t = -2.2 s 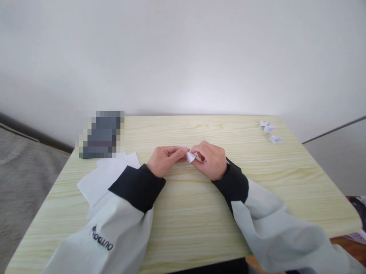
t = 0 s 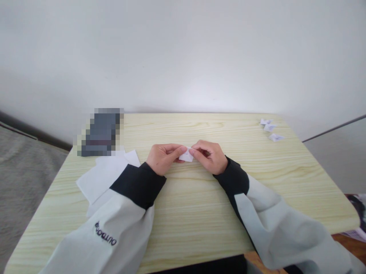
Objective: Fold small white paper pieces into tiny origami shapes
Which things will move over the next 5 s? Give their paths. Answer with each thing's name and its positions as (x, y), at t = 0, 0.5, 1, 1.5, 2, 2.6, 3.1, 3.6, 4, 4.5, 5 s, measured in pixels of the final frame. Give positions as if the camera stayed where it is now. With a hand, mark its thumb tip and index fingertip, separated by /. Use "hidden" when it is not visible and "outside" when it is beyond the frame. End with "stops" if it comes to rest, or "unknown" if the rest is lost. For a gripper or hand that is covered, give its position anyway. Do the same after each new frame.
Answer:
small folded white paper: (186, 155) (187, 150) (186, 149) (188, 149) (184, 155) (185, 148) (187, 153) (185, 159) (186, 148) (189, 153) (188, 160)
left hand: (189, 149)/(188, 150) (190, 152)/(188, 149) (191, 157)/(187, 148) (185, 147)/(185, 146) (188, 148)/(185, 149) (191, 154)/(188, 153) (188, 149)/(189, 156) (189, 151)/(188, 154) (193, 155)/(189, 154) (191, 151)/(190, 160) (190, 153)/(189, 156)

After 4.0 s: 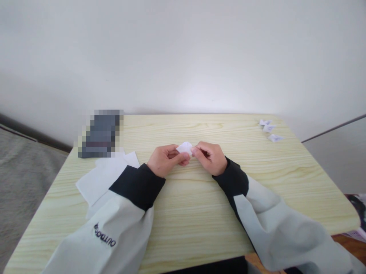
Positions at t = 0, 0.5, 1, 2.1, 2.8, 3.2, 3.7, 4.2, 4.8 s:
small folded white paper: (185, 148) (188, 153) (187, 160) (188, 153) (189, 156) (189, 156) (190, 157) stops
left hand: (192, 156)/(188, 155) (190, 151)/(190, 161) (190, 154)/(189, 157) (190, 160)/(188, 144) (189, 160)/(187, 155) (188, 159)/(184, 159) (188, 160)/(188, 158) stops
right hand: (193, 150)/(195, 158) (193, 154)/(196, 161) (190, 156)/(194, 162) (192, 150)/(198, 158) (194, 158)/(191, 154) stops

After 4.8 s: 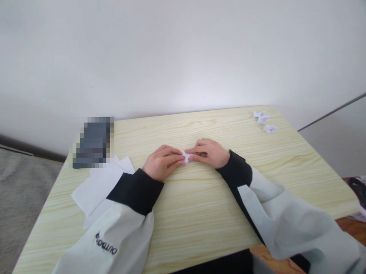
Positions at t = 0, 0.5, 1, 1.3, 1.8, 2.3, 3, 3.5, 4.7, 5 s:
left hand: (185, 162)/(186, 159) (185, 161)/(186, 159) (184, 160)/(184, 157) (181, 155)/(180, 155) (181, 153)/(180, 154) (181, 153)/(178, 153) (182, 152)/(180, 151) (184, 154)/(183, 155) (186, 156)/(185, 160) (183, 155)/(183, 157)
right hand: (189, 159)/(185, 153) (189, 158)/(185, 152) (190, 154)/(190, 155) (188, 151)/(191, 152) (187, 152)/(192, 154) (188, 151)/(191, 152) (185, 155)/(189, 153) (187, 154)/(190, 161) (188, 155)/(192, 162) (188, 159)/(193, 163)

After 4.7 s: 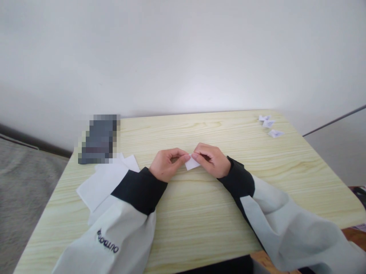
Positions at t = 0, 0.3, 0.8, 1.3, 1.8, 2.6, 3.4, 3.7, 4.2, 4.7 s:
small folded white paper: (192, 162) (190, 160) (190, 162) (188, 166) (189, 159) (188, 156) (188, 157) (186, 156) stops
right hand: (195, 156)/(198, 163) (194, 160)/(199, 165) (194, 160)/(198, 166) (191, 165)/(199, 170) (194, 159)/(199, 165) stops

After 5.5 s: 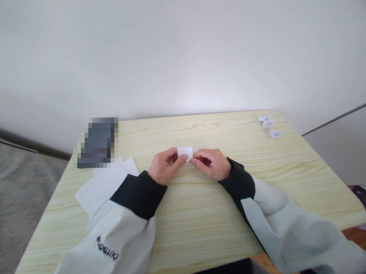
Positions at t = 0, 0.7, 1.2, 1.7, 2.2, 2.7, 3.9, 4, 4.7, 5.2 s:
left hand: (187, 157)/(185, 159) (188, 161)/(183, 165) (189, 160)/(191, 165) (189, 162)/(188, 162) (184, 156)/(185, 153) (184, 160)/(185, 159) (184, 157)/(184, 155) stops
right hand: (193, 161)/(194, 164) (192, 159)/(194, 160) (194, 157)/(193, 162) (193, 160)/(193, 165) (195, 155)/(190, 154) (193, 160)/(191, 159) (192, 154)/(194, 155) (191, 153)/(194, 155) (191, 152)/(192, 152) (191, 157)/(188, 152)

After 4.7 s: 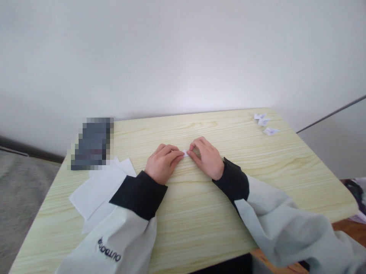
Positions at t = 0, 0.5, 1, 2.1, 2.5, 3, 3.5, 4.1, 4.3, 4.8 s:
left hand: (183, 156)/(184, 155) (181, 152)/(182, 153) (183, 155)/(184, 155) (176, 153)/(177, 155) (182, 155)/(182, 157) (184, 158)/(184, 156) (184, 158)/(185, 156) (185, 157)/(184, 155) (184, 155)/(182, 152) (182, 155)/(183, 153)

